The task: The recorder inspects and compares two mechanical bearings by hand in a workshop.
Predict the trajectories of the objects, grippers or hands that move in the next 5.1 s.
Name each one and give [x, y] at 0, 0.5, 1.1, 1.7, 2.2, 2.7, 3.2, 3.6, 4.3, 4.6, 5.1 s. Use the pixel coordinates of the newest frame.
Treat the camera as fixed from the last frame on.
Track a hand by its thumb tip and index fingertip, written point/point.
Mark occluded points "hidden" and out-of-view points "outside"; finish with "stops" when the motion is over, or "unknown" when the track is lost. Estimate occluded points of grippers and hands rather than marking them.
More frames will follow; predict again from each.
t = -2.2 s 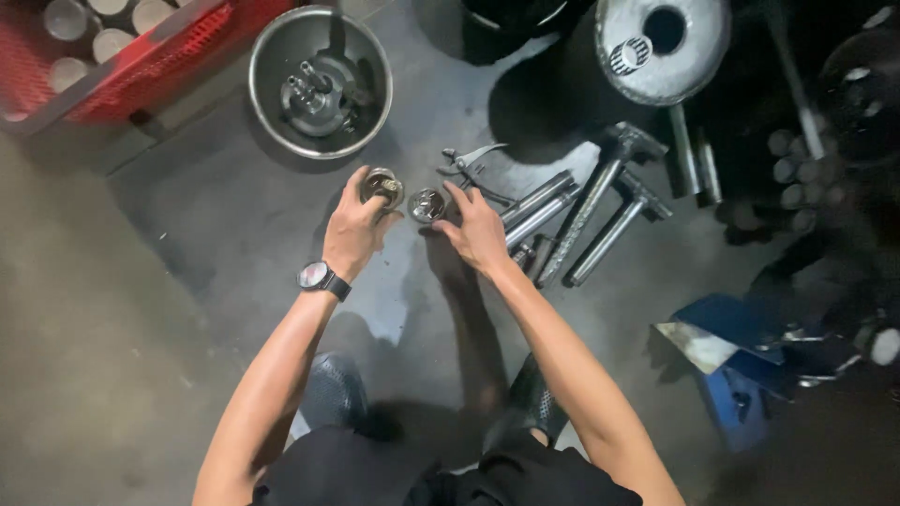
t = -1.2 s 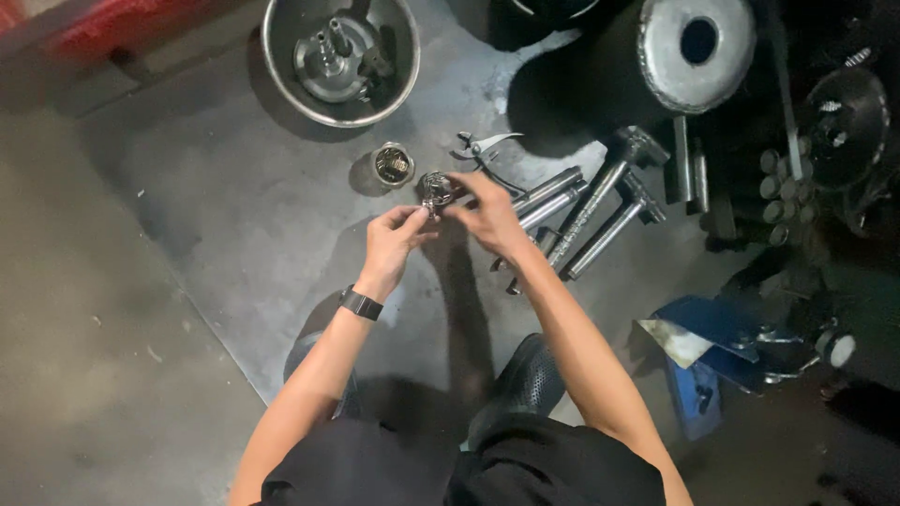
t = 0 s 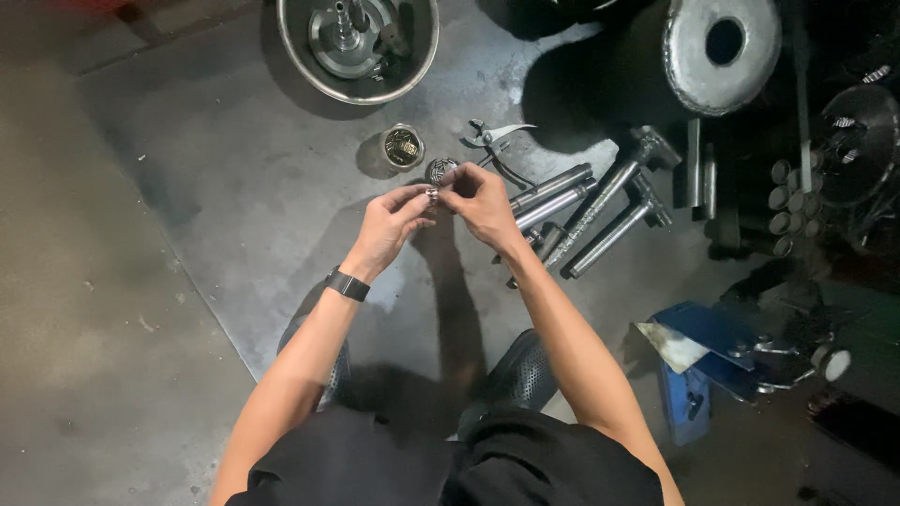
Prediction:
slotted metal bearing cage: [432, 197] [424, 205] [421, 199] [441, 197] [457, 200] [443, 198] [418, 202] [420, 195] [444, 195] [434, 192] [432, 185]
metal pliers: [496, 141] [496, 141] [496, 141] [496, 141] [496, 141] [496, 141] [496, 141] [496, 141] [496, 141] [493, 139] [483, 192]
left hand: [422, 198]/[433, 188] [422, 194]/[427, 188] [416, 190]/[424, 184] [433, 195]/[441, 185] [448, 193]/[454, 187] [436, 190]/[442, 186] [419, 193]/[425, 186] [420, 191]/[428, 182] [442, 189]/[448, 181] [434, 180]/[442, 175] [434, 179]/[441, 171]
right hand: [441, 192]/[443, 184] [467, 182]/[467, 173] [447, 189]/[456, 172] [449, 187]/[451, 187] [456, 195]/[459, 187] [459, 185]/[454, 179] [453, 183]/[455, 179] [454, 186]/[460, 177] [459, 183]/[462, 176] [511, 165]/[505, 120] [487, 208]/[500, 182]

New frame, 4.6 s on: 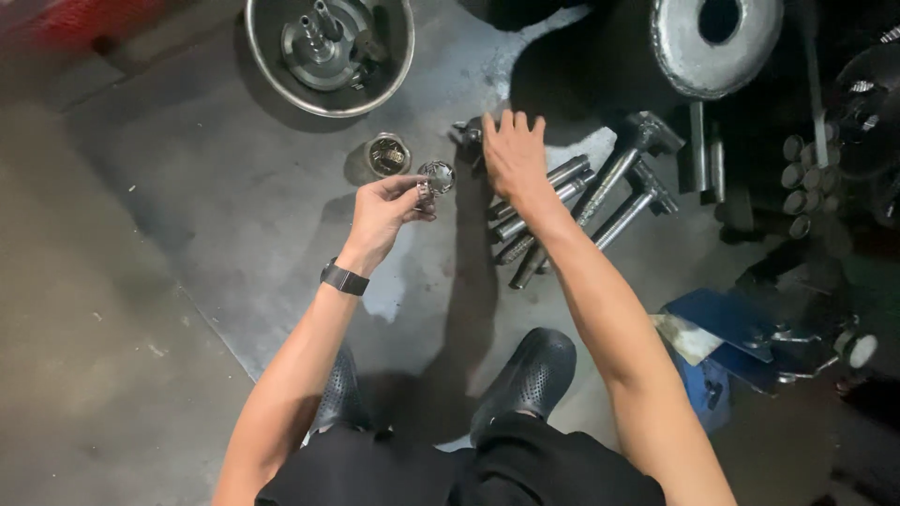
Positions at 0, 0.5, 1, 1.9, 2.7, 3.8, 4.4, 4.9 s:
slotted metal bearing cage: [425, 195] [421, 192] [428, 200] [426, 197] [419, 205] [402, 208] [404, 209] [417, 204]
metal pliers: [481, 136] [472, 195] [469, 204] [463, 200] [484, 162] [484, 149] stops
left hand: [420, 186]/[429, 179] [419, 185]/[427, 176] [426, 195]/[434, 188] [422, 192]/[429, 185] [418, 199]/[422, 194] [399, 204]/[406, 198] [403, 206]/[409, 197] [414, 203]/[422, 192]
right hand: [502, 162]/[492, 116] [477, 210]/[489, 183] [477, 216]/[488, 188] [468, 211]/[480, 197] [504, 186]/[504, 161] [432, 188]/[432, 173] [433, 192]/[435, 171] [426, 199]/[426, 189]

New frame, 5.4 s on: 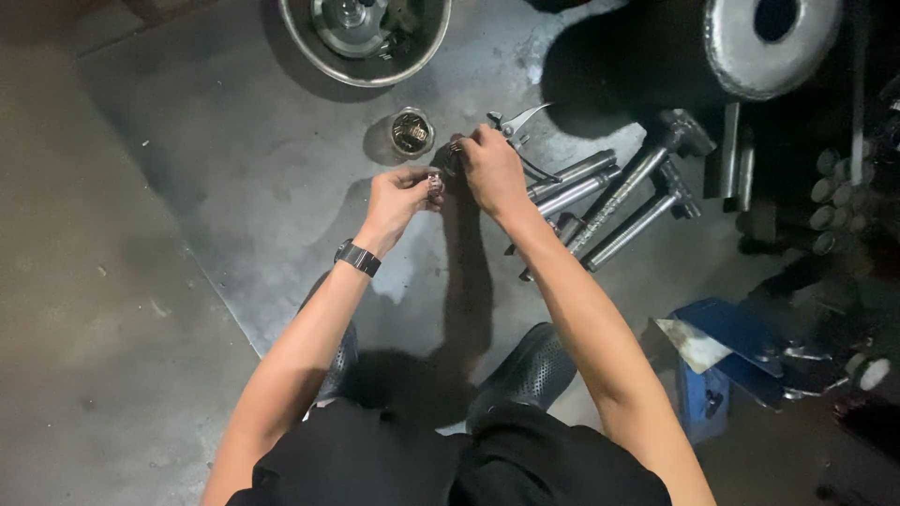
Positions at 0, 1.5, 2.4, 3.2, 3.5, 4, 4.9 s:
slotted metal bearing cage: [435, 184] [427, 185] [446, 186] [448, 179] [447, 176] [453, 187] [425, 193]
metal pliers: [515, 131] [515, 131] [515, 131] [491, 180] [486, 185] [484, 191] [518, 127]
left hand: [434, 180]/[439, 173] [423, 178]/[432, 173] [441, 178]/[450, 174] [446, 171]/[454, 164] [446, 172]/[454, 166] [450, 179]/[459, 174] [427, 184]/[430, 184]
right hand: [464, 154]/[459, 144] [456, 172]/[459, 161] [468, 166]/[476, 156] [502, 193]/[517, 182] [499, 199]/[505, 168] [502, 195]/[509, 197] [447, 190]/[465, 153]

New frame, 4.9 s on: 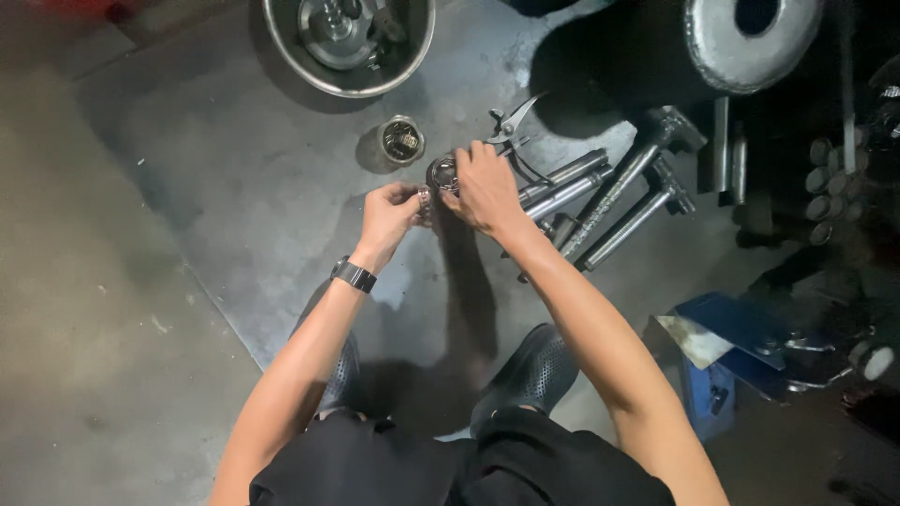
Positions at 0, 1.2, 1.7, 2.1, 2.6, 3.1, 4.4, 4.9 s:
slotted metal bearing cage: [423, 201] [438, 192] [429, 192] [429, 193] [441, 194] [451, 189] [444, 187] [439, 187]
metal pliers: [510, 131] [510, 131] [510, 131] [510, 131] [510, 131] [510, 131] [481, 190] [475, 187]
left hand: [424, 192]/[427, 192] [430, 187]/[441, 179] [429, 185]/[435, 177] [424, 186]/[432, 179] [435, 189]/[446, 181] [445, 184]/[453, 178] [442, 179]/[450, 175] [441, 177]/[450, 173]
right hand: [445, 197]/[461, 159] [452, 186]/[447, 177] [477, 185]/[475, 172] [465, 192]/[465, 181] [457, 189]/[450, 180] [471, 178]/[476, 162] [496, 201]/[502, 186] [492, 198]/[499, 194]

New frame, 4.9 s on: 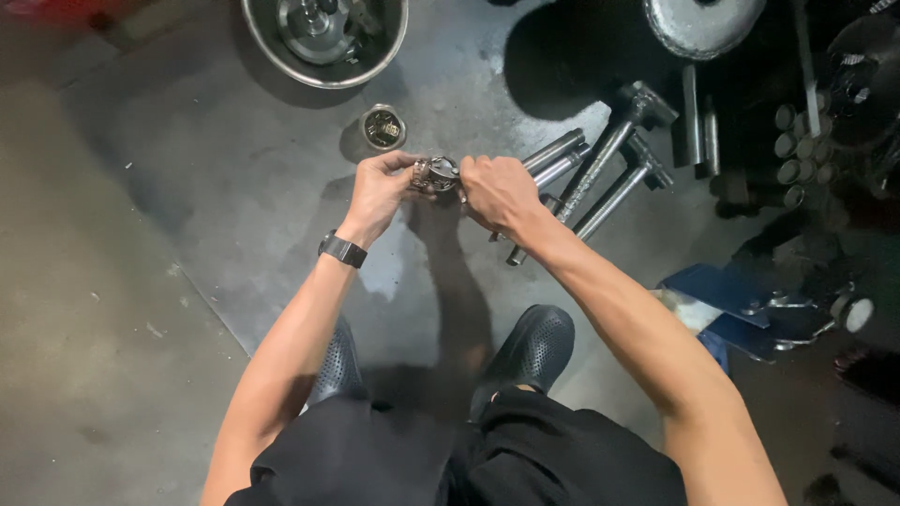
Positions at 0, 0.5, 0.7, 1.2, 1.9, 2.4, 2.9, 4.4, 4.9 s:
metal pliers: [456, 173] [454, 177] [454, 174] [456, 171] [489, 117] [489, 117] [489, 117] [489, 117] [485, 109]
left hand: [421, 164]/[430, 160] [421, 169]/[429, 165] [422, 168]/[431, 162] [421, 169]/[427, 165] [413, 175]/[417, 172] [405, 175]/[411, 173] [419, 176]/[425, 170] [421, 172]/[428, 167] [412, 165]/[420, 160]
right hand: [473, 182]/[479, 177] [466, 189]/[478, 185] [466, 183]/[471, 175] [473, 182]/[470, 163] [446, 177]/[439, 159] [435, 185]/[440, 169] [427, 175]/[434, 170] [429, 168]/[438, 164] [503, 127]/[498, 93]

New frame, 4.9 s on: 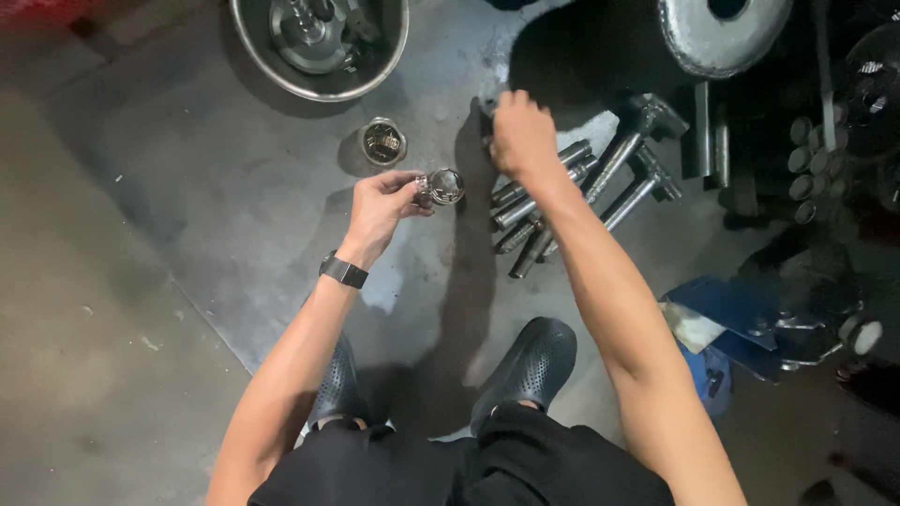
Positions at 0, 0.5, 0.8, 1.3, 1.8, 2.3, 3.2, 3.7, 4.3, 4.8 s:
slotted metal bearing cage: [423, 190] [418, 185] [422, 188] [431, 190] [418, 191] [414, 198] [423, 194] [423, 193] [442, 189] [437, 189]
metal pliers: [492, 118] [475, 180] [460, 188] [461, 192] [500, 135] [506, 123] stops
right hand: [511, 138]/[507, 103] [473, 186]/[487, 184] [473, 201]/[480, 181] [473, 200]/[486, 194] [515, 162]/[521, 136] [445, 191]/[446, 183] [456, 188]/[459, 179] [450, 194]/[453, 178] [446, 180]/[448, 174] [509, 135]/[498, 89]

